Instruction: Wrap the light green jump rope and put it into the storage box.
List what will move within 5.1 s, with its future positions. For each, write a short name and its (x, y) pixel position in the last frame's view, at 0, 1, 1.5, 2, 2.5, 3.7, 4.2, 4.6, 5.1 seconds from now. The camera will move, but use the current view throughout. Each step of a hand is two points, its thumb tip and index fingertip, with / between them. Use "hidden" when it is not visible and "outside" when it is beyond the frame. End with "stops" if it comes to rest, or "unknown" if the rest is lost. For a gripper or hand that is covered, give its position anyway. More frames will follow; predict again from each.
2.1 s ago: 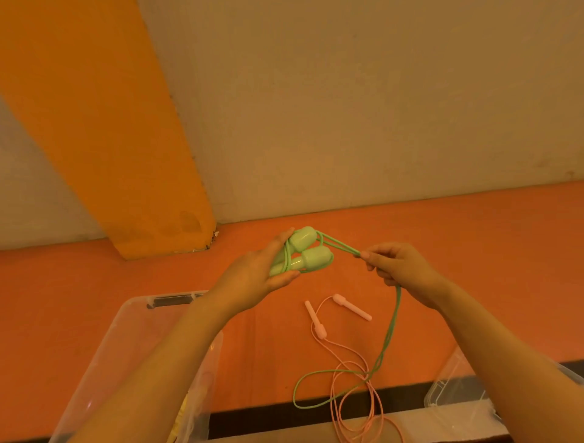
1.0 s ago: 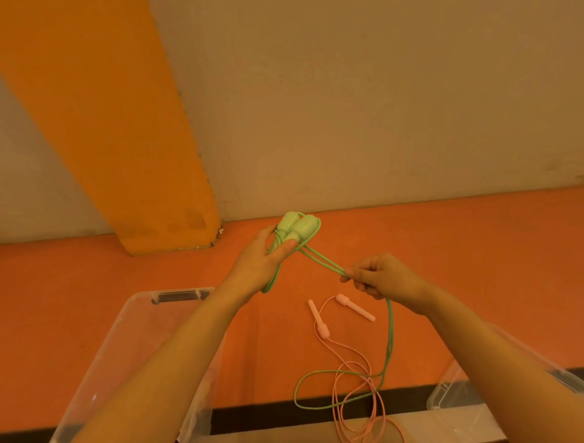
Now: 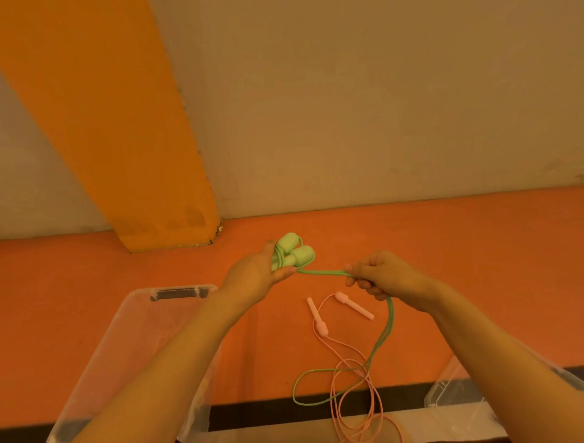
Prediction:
light green jump rope: (290, 255) (326, 293) (342, 301) (343, 305) (344, 308) (320, 271) (315, 257) (314, 250) (314, 249)
left hand: (294, 264)/(275, 235) (323, 305)/(327, 259) (338, 316)/(342, 257) (341, 321)/(359, 274) (337, 320)/(360, 278) (317, 298)/(321, 245) (317, 279)/(313, 232) (312, 270)/(308, 229) (314, 269)/(312, 227)
right hand: (343, 266)/(348, 287) (347, 247)/(339, 266) (355, 245)/(355, 264) (351, 242)/(351, 262) (353, 249)/(354, 269) (368, 248)/(365, 262) (368, 250)/(367, 256) (370, 254)/(360, 253) (364, 251)/(360, 263)

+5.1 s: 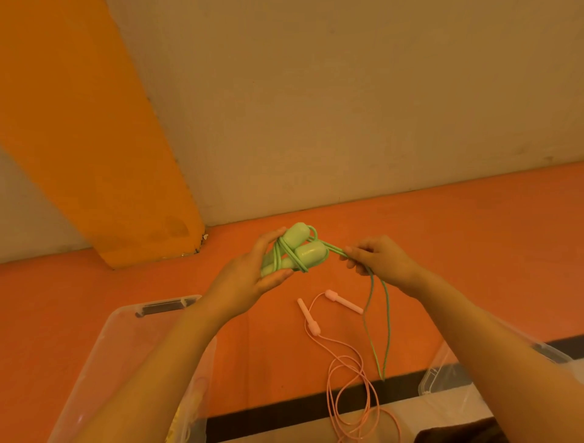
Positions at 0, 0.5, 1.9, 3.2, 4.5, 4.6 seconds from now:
light green jump rope: (294, 251) (281, 235) (290, 271) (338, 321) (294, 248) (290, 242)
left hand: (293, 272)/(289, 230) (280, 249)/(269, 219) (295, 290)/(277, 239) (333, 339)/(347, 273) (297, 265)/(280, 224) (294, 258)/(278, 221)
right hand: (344, 248)/(341, 261) (328, 262)/(321, 265) (312, 289)/(327, 299) (329, 270)/(332, 273) (349, 253)/(346, 270) (344, 255)/(343, 274)

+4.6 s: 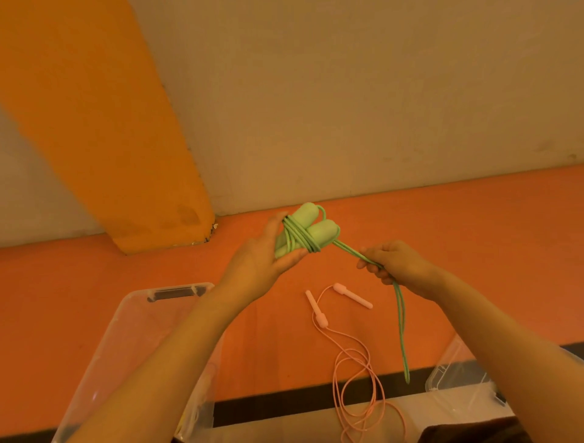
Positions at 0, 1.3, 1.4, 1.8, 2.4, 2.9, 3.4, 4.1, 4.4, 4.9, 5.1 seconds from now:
light green jump rope: (304, 232) (275, 215) (276, 215) (274, 210) (264, 210) (276, 228) (286, 244) (300, 261) (316, 280) (325, 286) (336, 294)
left hand: (309, 248)/(293, 210) (280, 225)/(260, 201) (281, 225)/(262, 201) (274, 218)/(260, 202) (268, 218)/(249, 201) (284, 238)/(260, 210) (291, 274)/(271, 219) (297, 279)/(297, 226) (308, 295)/(320, 243) (312, 300)/(317, 245) (321, 308)/(324, 258)
right hand: (358, 247)/(356, 267) (309, 264)/(303, 280) (311, 266)/(305, 283) (322, 258)/(315, 274) (310, 260)/(307, 269) (310, 265)/(317, 281) (317, 259)/(316, 282) (321, 251)/(325, 275) (326, 243)/(335, 268) (336, 239)/(340, 258) (340, 235)/(349, 256)

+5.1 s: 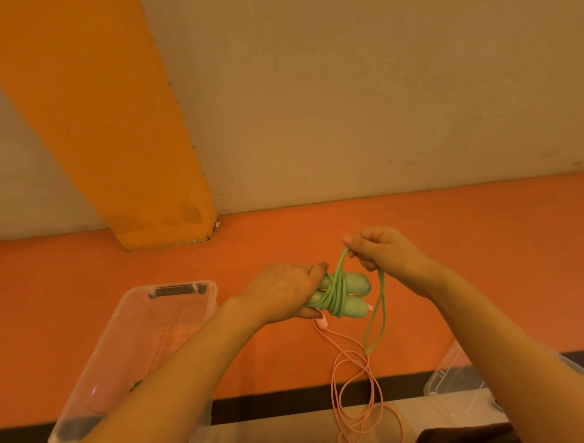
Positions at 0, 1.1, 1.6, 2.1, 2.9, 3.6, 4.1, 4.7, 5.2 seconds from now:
light green jump rope: (338, 295) (346, 304) (338, 294) (315, 273) (316, 270) (324, 266) (316, 246) (306, 236) (297, 225)
left hand: (322, 308)/(326, 259) (326, 322)/(356, 271) (326, 308)/(347, 260) (310, 289)/(321, 239) (310, 289)/(319, 232) (324, 290)/(323, 226) (318, 269)/(312, 211) (310, 256)/(298, 203) (302, 244)/(281, 203)
right hand: (343, 236)/(351, 258) (356, 247)/(360, 262) (366, 241)/(373, 265) (368, 240)/(364, 252) (368, 245)/(372, 257) (355, 252)/(354, 260) (346, 259)/(342, 270) (309, 277)/(305, 278) (318, 269)/(308, 281)

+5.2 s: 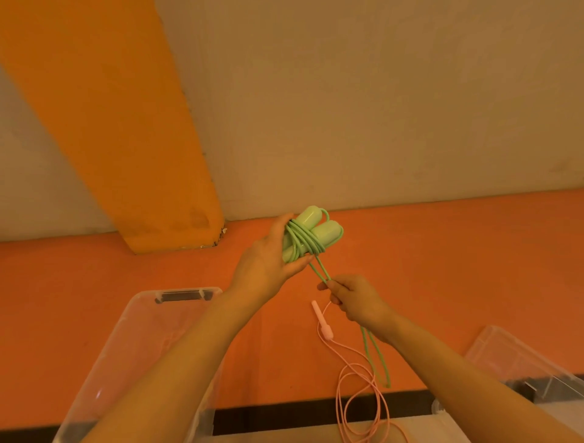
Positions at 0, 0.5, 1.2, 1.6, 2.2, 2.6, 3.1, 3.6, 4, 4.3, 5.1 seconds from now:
light green jump rope: (308, 235) (290, 231) (295, 247) (301, 258) (319, 278) (331, 291) (342, 303) (343, 313) (338, 309) (336, 305) (330, 294)
left hand: (313, 254)/(293, 213) (300, 260)/(274, 208) (293, 271)/(283, 217) (294, 277)/(280, 224) (306, 291)/(308, 240) (314, 299)/(324, 252) (326, 308)/(344, 254) (312, 331)/(351, 286) (311, 328)/(349, 282) (311, 326)/(346, 276) (319, 306)/(342, 260)
right hand: (328, 280)/(318, 292) (322, 270)/(312, 286) (312, 277)/(309, 296) (321, 267)/(322, 289) (330, 266)/(331, 275) (340, 269)/(340, 270) (352, 260)/(353, 263) (359, 269)/(355, 267) (381, 288)/(373, 275) (384, 279)/(386, 277) (388, 247)/(381, 245)

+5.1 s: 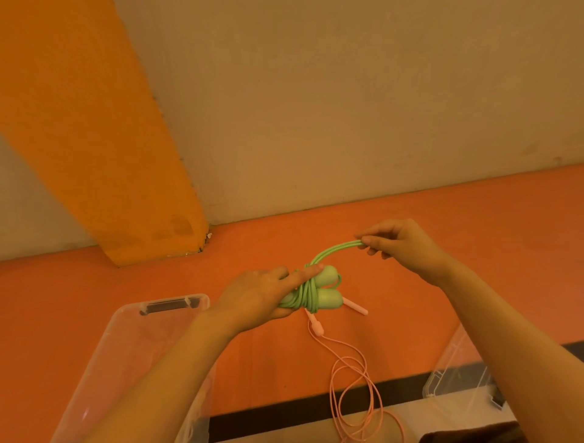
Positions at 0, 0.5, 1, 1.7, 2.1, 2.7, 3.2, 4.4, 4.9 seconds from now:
light green jump rope: (310, 291) (317, 290) (308, 274) (300, 262) (301, 257) (298, 256) (294, 255) (274, 246) (279, 250)
left hand: (299, 304)/(319, 257) (308, 306)/(323, 259) (308, 297)/(309, 243) (302, 285)/(301, 233) (301, 279)/(294, 231) (299, 276)/(284, 240) (296, 272)/(274, 249) (282, 262)/(261, 231) (288, 267)/(270, 234)
right hand: (363, 240)/(357, 239) (350, 255)/(348, 253) (349, 251)/(343, 249) (340, 266)/(331, 266) (330, 276)/(322, 274) (326, 276)/(320, 280) (309, 282)/(305, 292) (299, 265)/(291, 291) (289, 295)/(284, 306)

